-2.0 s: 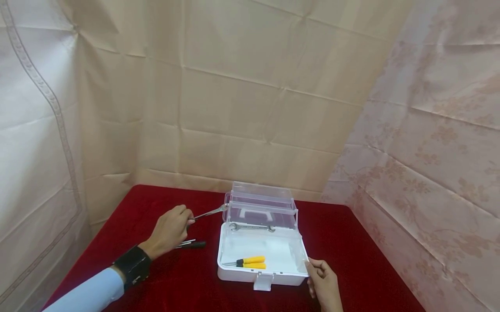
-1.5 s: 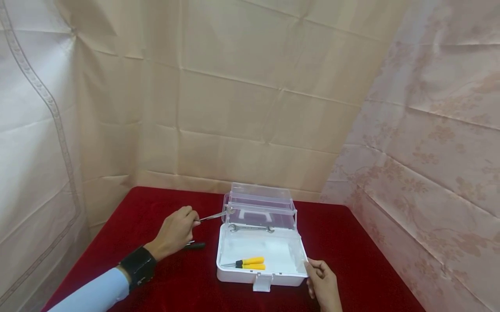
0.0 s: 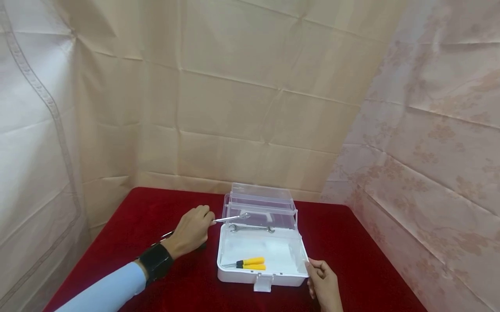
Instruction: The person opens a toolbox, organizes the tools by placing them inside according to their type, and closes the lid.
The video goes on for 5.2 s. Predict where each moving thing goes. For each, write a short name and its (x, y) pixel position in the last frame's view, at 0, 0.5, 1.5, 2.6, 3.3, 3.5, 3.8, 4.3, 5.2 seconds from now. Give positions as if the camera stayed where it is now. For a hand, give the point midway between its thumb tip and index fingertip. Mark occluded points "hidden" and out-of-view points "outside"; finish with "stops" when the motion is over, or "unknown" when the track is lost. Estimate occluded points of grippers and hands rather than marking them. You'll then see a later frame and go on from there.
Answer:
silver open-end wrench: (229, 218) (235, 222) (249, 224) stops
left hand: (213, 223) (219, 224) (236, 225) (242, 226) (216, 218) (184, 230) (163, 241) (179, 250) (172, 244)

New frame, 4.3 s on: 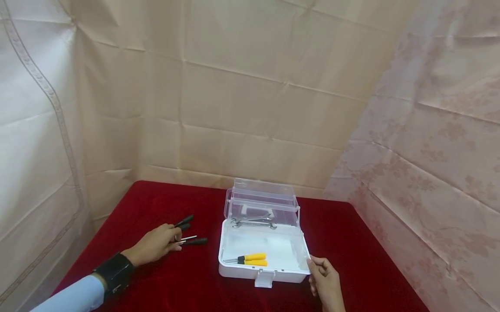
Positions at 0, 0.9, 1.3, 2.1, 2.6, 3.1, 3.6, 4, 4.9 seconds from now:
black-handled screwdriver: (191, 242) (191, 242) (190, 247) (188, 246) (185, 244) (184, 238) (184, 235) (183, 231) (188, 222)
left hand: (181, 246) (174, 239) (184, 244) (179, 253) (173, 250) (172, 242) (172, 240) (172, 238) (179, 228)

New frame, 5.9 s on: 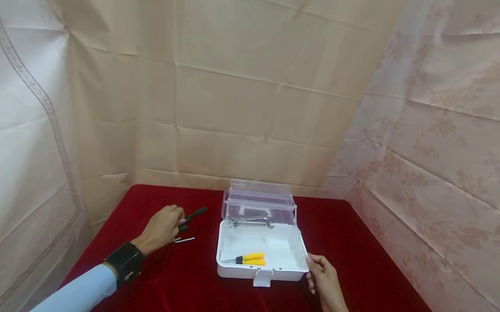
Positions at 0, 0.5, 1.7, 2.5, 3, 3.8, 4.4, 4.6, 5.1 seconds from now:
black-handled screwdriver: (192, 216) (196, 213) (203, 207) (211, 204) (217, 202) (225, 198) (231, 198) (234, 199) (239, 200)
left hand: (184, 222) (188, 219) (196, 212) (203, 210) (209, 207) (218, 203) (226, 199) (231, 198) (240, 193)

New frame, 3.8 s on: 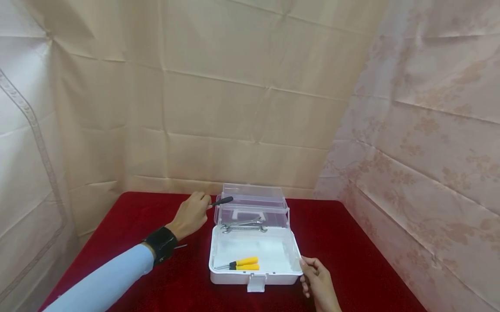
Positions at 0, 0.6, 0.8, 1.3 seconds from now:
black-handled screwdriver: (217, 203) (224, 202) (226, 203) (231, 204)
left hand: (210, 207) (219, 203) (223, 202) (232, 197)

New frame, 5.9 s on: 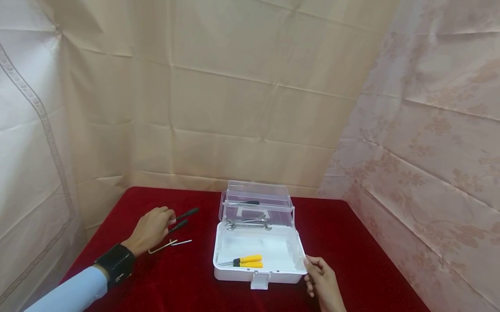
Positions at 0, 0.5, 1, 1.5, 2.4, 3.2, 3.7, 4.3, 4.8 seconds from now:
black-handled screwdriver: (184, 216) (189, 210) (196, 205) (203, 202) (216, 199) (226, 198) (233, 199) (240, 200) (241, 199)
left hand: (174, 223) (181, 217) (188, 212) (196, 209) (208, 206) (220, 203) (226, 202) (236, 199) (235, 199)

